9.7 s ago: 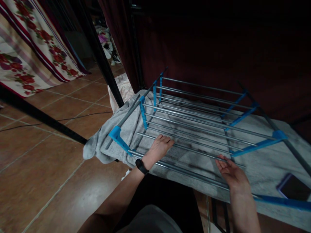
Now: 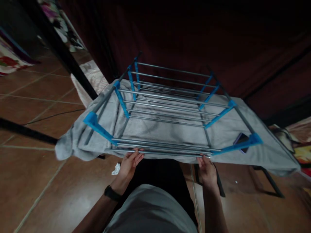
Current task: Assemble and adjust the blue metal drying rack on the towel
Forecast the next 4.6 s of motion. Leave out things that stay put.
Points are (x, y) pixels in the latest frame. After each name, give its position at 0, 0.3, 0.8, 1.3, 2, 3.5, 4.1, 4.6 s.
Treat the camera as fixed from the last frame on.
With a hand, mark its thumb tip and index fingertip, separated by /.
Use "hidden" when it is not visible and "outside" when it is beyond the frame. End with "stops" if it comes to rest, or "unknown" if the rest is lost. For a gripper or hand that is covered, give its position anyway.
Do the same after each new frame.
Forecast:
silver metal rod: (158, 153) (152, 153) (147, 149) (150, 132) (187, 146) (171, 152) (167, 152) (162, 152)
left hand: (140, 151)/(136, 153) (145, 153)/(143, 153) (154, 151)/(154, 148) (162, 137)/(164, 130) (187, 151)/(191, 145) (162, 154)/(168, 152) (152, 155)/(156, 153) (140, 152)/(143, 150)

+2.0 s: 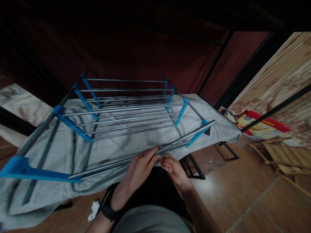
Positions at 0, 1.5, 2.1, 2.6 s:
silver metal rod: (158, 151) (150, 162) (147, 164) (141, 166)
left hand: (158, 156)/(161, 149) (141, 169)/(147, 163) (130, 174)/(136, 170) (115, 178)/(119, 173)

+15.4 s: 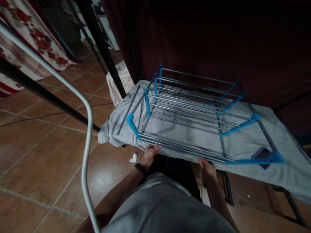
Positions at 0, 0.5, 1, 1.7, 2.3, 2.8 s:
left hand: (159, 145)/(155, 146) (154, 142)/(151, 146) (154, 142)/(150, 147) (153, 144)/(150, 145) (143, 141)/(142, 142) (143, 147)/(148, 146)

